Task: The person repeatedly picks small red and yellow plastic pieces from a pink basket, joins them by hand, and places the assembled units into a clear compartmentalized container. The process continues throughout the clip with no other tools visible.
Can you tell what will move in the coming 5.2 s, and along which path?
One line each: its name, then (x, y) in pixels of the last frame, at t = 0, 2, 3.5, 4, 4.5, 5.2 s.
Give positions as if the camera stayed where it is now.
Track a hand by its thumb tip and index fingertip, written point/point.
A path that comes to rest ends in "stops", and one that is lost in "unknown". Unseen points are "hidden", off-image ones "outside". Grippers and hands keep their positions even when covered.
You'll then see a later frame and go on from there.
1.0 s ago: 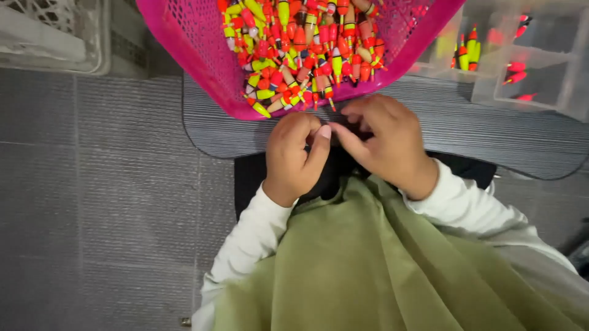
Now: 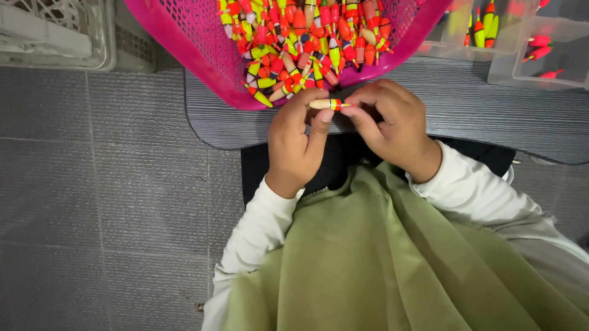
red and pinkish-tan float: hidden (330, 75) (340, 111) (348, 114) hidden hidden
left hand: (327, 108)/(326, 88) (335, 111)/(329, 105) (320, 111)/(326, 119) (325, 113)/(329, 115) (331, 114)/(325, 119) (330, 112)/(328, 114)

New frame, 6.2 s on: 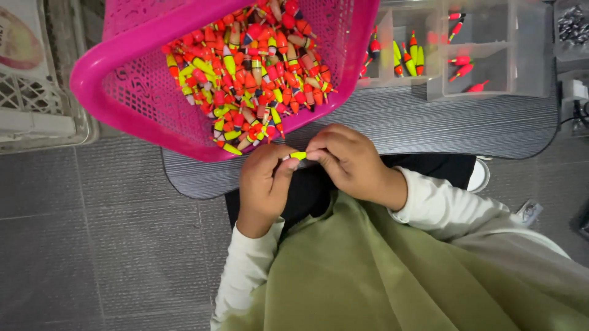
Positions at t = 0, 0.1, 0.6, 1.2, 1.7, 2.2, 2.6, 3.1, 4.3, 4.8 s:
yellow float with white end: (297, 156) (300, 157) (477, 29) hidden hidden hidden hidden hidden hidden hidden
red float with navy end: hidden hidden hidden hidden hidden (286, 132) (292, 155) (334, 139) hidden hidden
slim yellow float with red tip: (276, 117) (276, 117) (276, 117) (276, 117) (276, 117) (276, 117) (276, 117) (276, 117) (285, 148) (291, 153)
left hand: (292, 157)/(298, 155) (297, 158)/(299, 154) (314, 162)/(307, 143) (301, 162)/(301, 167) (301, 159)/(298, 156) (286, 153)/(273, 132) (294, 159)/(294, 148) (307, 160)/(291, 130) (283, 152)/(271, 132) (290, 155)/(290, 147)
right hand: (310, 151)/(308, 150) (312, 149)/(310, 148) (493, 31)/(492, 50) (440, 51)/(438, 61) (285, 121)/(288, 106) (297, 137)/(296, 129) (304, 150)/(303, 146) (344, 138)/(344, 135) (304, 152)/(303, 146) (308, 148)/(303, 148)

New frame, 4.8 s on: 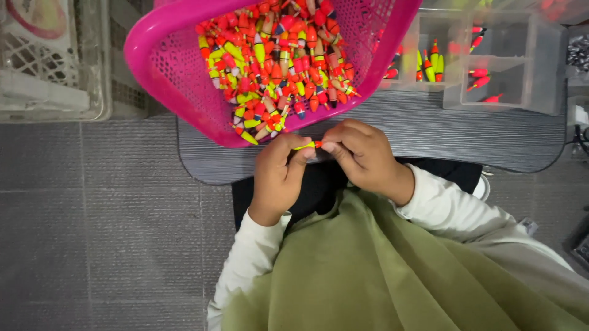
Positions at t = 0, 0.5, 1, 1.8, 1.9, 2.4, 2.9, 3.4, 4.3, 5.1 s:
slim yellow float with red tip: (308, 145) (429, 52) stops
tan float with orange head: hidden (350, 91) (350, 91) (314, 149) (315, 150) outside hidden hidden hidden hidden
orange-red float: hidden hidden hidden hidden hidden hidden hidden hidden (318, 138) outside
left hand: (310, 146)/(310, 138) (315, 147)/(308, 138) (315, 149)/(312, 149) (319, 152)/(319, 142) (320, 152)/(321, 143) (334, 160)/(325, 133) (331, 159)/(326, 136) (327, 155)/(324, 140) (303, 140)/(308, 144) (311, 148)/(305, 129)
right hand: (328, 140)/(323, 140) (450, 75)/(460, 79) (349, 107)/(356, 89) (327, 147)/(323, 150) (327, 146)/(324, 148) (520, 12)/(504, 48) outside (325, 116)/(341, 101) (328, 136)/(328, 129) outside

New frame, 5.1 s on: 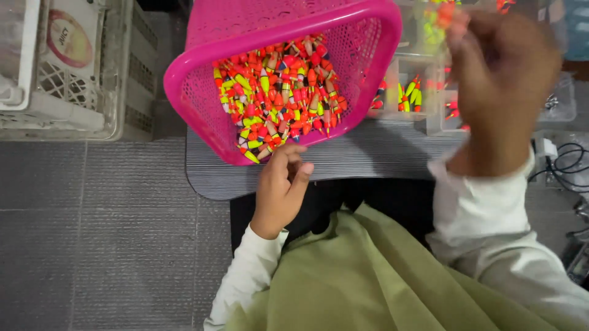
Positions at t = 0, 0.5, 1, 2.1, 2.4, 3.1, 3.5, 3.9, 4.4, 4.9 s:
red float with blue and white end: hidden hidden hidden (307, 167) (376, 138) hidden hidden hidden hidden hidden
tan and red float: hidden hidden hidden (324, 117) (324, 117) (324, 117) (314, 142) (304, 158) (312, 159) hidden
left hand: (309, 166)/(303, 151) (311, 168)/(306, 168) (307, 165)/(306, 168) (309, 169)/(309, 158) (314, 169)/(304, 149) (307, 164)/(307, 162) (304, 163)/(297, 143) (304, 161)/(301, 152) (307, 167)/(304, 158) (311, 167)/(305, 167)
right hand: (447, 29)/(451, 45) (370, 120)/(376, 124) (323, 137)/(328, 133) (317, 164)/(310, 161) (382, 144)/(381, 147) (317, 136)/(327, 134) (319, 150)/(320, 148) (314, 158)/(312, 155) (321, 158)/(318, 157) unknown

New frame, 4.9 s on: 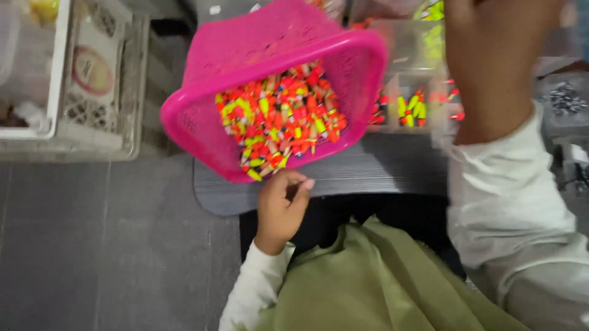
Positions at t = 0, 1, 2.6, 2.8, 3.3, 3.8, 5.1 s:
orange float with yellow stem: hidden hidden (290, 148) (290, 148) (307, 152) (308, 183) hidden
left hand: (310, 182)/(305, 181) (301, 180)/(291, 157) (309, 186)/(305, 181) (308, 189)/(306, 185) (302, 184)/(295, 167) (311, 186)/(311, 178) (312, 184)/(309, 173)

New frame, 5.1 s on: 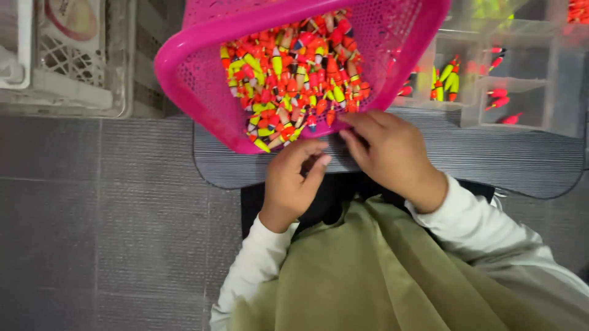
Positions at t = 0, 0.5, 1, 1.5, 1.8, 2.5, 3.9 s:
small orange float: (330, 118) (329, 141) (320, 154) (324, 160) (327, 159) hidden hidden
small orange float: hidden (321, 109) (321, 109) (321, 109) (321, 109) (321, 109) (326, 157)
left hand: (330, 157)/(328, 144) (326, 157)/(316, 134) (326, 157)/(323, 143) (325, 161)/(322, 154) (327, 160)/(324, 157) (330, 161)/(328, 146) (328, 160)/(323, 148)
right hand: (343, 132)/(341, 119) (334, 144)/(334, 135) (333, 154)/(329, 151) (335, 153)/(333, 156) (339, 155)/(337, 158) unknown

